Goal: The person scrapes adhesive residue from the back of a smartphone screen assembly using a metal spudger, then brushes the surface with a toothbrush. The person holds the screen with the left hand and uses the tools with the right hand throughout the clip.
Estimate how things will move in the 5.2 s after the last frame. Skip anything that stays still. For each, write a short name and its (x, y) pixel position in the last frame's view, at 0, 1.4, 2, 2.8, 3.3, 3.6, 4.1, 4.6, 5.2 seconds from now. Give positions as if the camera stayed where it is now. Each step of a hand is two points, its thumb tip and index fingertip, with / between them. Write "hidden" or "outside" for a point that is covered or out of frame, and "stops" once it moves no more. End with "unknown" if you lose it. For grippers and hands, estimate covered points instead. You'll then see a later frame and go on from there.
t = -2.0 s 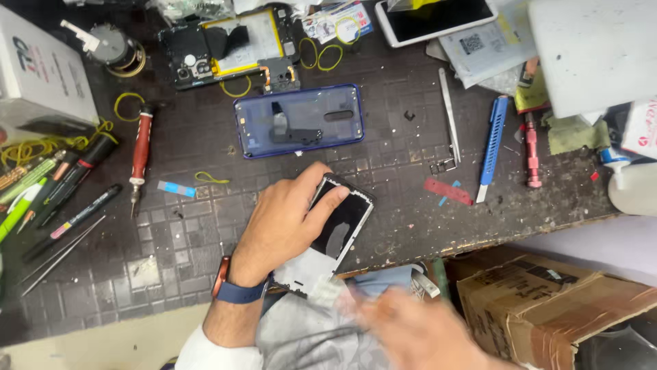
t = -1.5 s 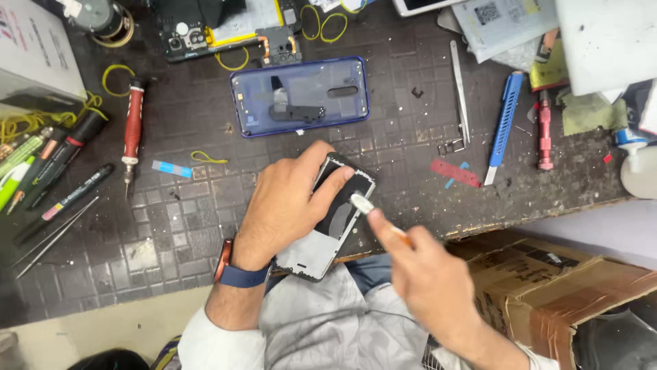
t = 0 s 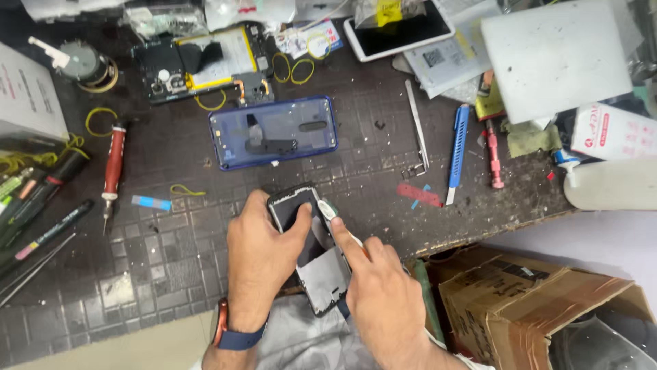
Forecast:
smartphone screen assembly: (313, 250) (312, 253) (309, 253) (311, 247) (309, 247) (308, 248) (332, 255) (359, 250) (331, 232)
orange and white toothbrush: (344, 230) (337, 229) (336, 229) (348, 318) (363, 299) (352, 317) (418, 260) (456, 221) (379, 257)
left hand: (305, 204)/(282, 210) (306, 206)/(286, 208) (304, 207)/(285, 211) (303, 205)/(279, 213) (304, 205)/(279, 213) (301, 210)/(278, 219) (304, 240)/(281, 240) (316, 260)/(329, 240) (293, 264)/(301, 240)
right hand: (359, 272)/(339, 221) (368, 281)/(343, 233) (368, 286)/(347, 240) (368, 343)/(349, 311) (371, 335)/(368, 301) (362, 343)/(357, 314) (391, 271)/(398, 253) (430, 226)/(432, 208) (379, 273)/(367, 253)

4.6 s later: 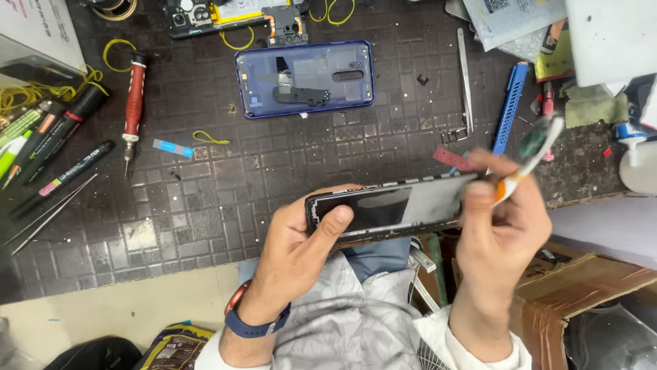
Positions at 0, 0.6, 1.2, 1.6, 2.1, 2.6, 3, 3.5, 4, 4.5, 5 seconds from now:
smartphone screen assembly: (392, 208) (365, 184) (361, 192) (358, 198) (383, 222) (366, 216) (362, 224) (366, 237) (359, 224) (375, 233) (337, 211)
orange and white toothbrush: (506, 186) (413, 217) (448, 194) (368, 240) (377, 272) (376, 261) (411, 233) (376, 270) (390, 237) (439, 293) (431, 249)
left hand: (346, 212)/(360, 194) (322, 214)/(330, 191) (315, 230)/(327, 215) (312, 240)/(319, 216) (319, 258)/(331, 233) (311, 260)/(320, 235) (315, 271)/(317, 240) (309, 282)/(314, 248) (316, 276)/(317, 237) (318, 283)/(318, 249) (309, 209)/(312, 206)
right hand: (474, 189)/(478, 170) (409, 234)/(401, 211) (417, 234)/(424, 224) (384, 250)/(381, 257) (376, 261)/(371, 261) (382, 268)/(378, 266) (400, 258)/(394, 263) (387, 270)/(382, 268) (391, 263)/(387, 267) (423, 293)/(435, 283) (431, 271)/(438, 237)

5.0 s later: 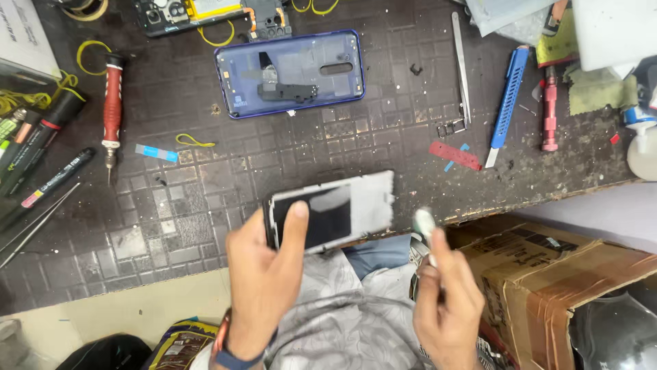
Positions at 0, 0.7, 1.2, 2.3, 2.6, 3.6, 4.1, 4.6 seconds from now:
smartphone screen assembly: (331, 213) (325, 207) (324, 206) (322, 207) (321, 209) (407, 228) (378, 216) (369, 188)
orange and white toothbrush: (431, 247) (406, 208) (416, 236) (362, 256) (332, 318) (498, 181) (453, 147) (456, 112)
left hand: (301, 211)/(304, 207) (301, 199)/(297, 201) (302, 199)/(297, 198) (298, 198)/(295, 197) (296, 197)/(292, 196) (375, 274)/(370, 255) (365, 256)/(408, 227) (364, 238)/(413, 196)
right hand: (431, 269)/(438, 235) (410, 243)/(401, 192) (422, 275)/(403, 216) (386, 291)/(377, 244) (362, 321)/(344, 281) (474, 192)/(464, 179) (425, 159)/(412, 149) (437, 122)/(428, 100)

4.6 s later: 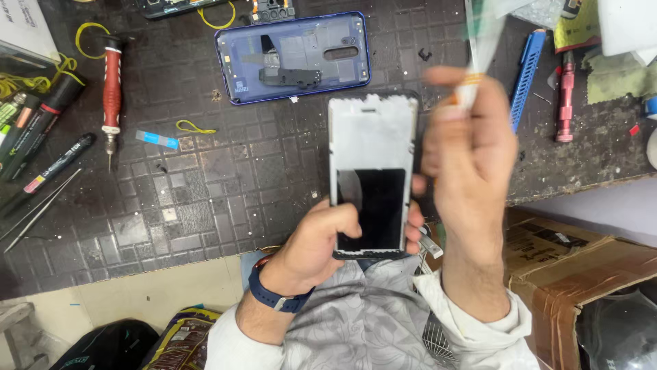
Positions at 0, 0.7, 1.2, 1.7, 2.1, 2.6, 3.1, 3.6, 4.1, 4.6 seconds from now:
smartphone screen assembly: (372, 175) (319, 147) (302, 156) (302, 146) (309, 153) (322, 165) (328, 163) (316, 160) (319, 163) (300, 157)
orange and white toothbrush: (464, 95) (364, 265) (363, 279) (391, 259) (398, 222) (383, 204) (381, 186) (375, 195) (372, 220) (374, 251)
left hand: (366, 226)/(417, 183) (267, 147)/(376, 121) (246, 167)/(357, 134) (247, 160)/(348, 125) (259, 164)/(356, 137) (276, 171)/(369, 153) (285, 177)/(370, 147) (270, 174)/(356, 141) (270, 168)/(359, 146) (240, 180)/(353, 138)
right hand: (444, 105)/(435, 82) (370, 288)/(350, 248) (364, 300)/(342, 262) (392, 276)/(390, 258) (399, 244)/(386, 207) (393, 241)/(383, 204) (390, 231)/(383, 188) (384, 236)/(376, 193) (386, 260)/(386, 220) (388, 269)/(385, 243)

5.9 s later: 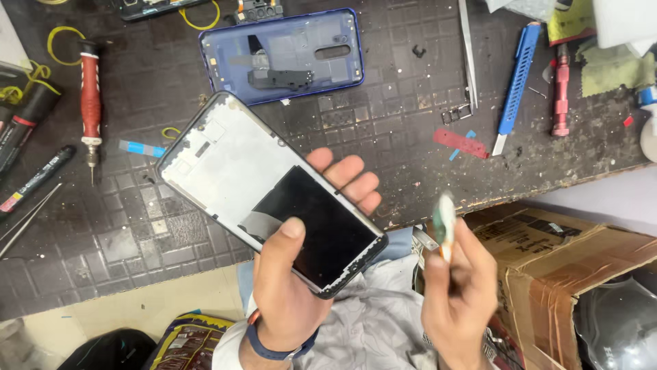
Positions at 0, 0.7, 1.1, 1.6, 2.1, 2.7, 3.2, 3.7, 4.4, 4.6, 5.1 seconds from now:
smartphone screen assembly: (270, 194) (258, 186) (272, 196) (306, 215) (308, 209) (302, 207) (308, 221) (305, 223) (300, 226) stops
orange and white toothbrush: (447, 247) (448, 124) (462, 121) stops
flat metal tweezers (spudger): (468, 53) (468, 53) (468, 53) (468, 53) (468, 53) (473, 20) (491, 27) (462, 170) (414, 245) (411, 246) (406, 252)
left hand: (299, 212)/(321, 155) (300, 218)/(292, 140) (322, 223)/(304, 149) (347, 228)/(331, 182) (353, 221)/(338, 193) (344, 202)/(317, 168) (347, 215)/(321, 183) (347, 213)/(316, 181) stops
right hand: (435, 257)/(461, 224) (444, 140)/(457, 100) (382, 214)/(367, 192) (394, 210)/(388, 193) (382, 207)/(375, 191) (478, 58)/(501, 26) (502, 69)/(510, 35) (440, 171)/(449, 160) (387, 217)/(403, 219) (381, 217)/(399, 220) (379, 219)/(394, 225)

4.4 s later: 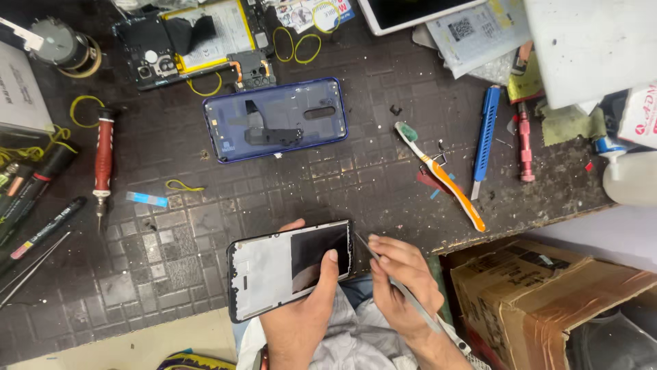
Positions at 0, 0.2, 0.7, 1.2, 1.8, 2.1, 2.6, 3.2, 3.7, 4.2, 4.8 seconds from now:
flat metal tweezers (spudger): (398, 285) (395, 285) (390, 290) (385, 293) (391, 300) (388, 299) (390, 286) (391, 276) (392, 269) (391, 272) (427, 310)
right hand: (372, 258)/(386, 260) (367, 258)/(382, 261) (365, 259)/(377, 266) (364, 257)/(370, 260) (369, 253)/(370, 257) (365, 255)/(369, 260) (363, 240)/(367, 250) (360, 235)/(364, 243) (354, 231)/(365, 239) (356, 230)/(361, 240) (387, 287)/(404, 283)

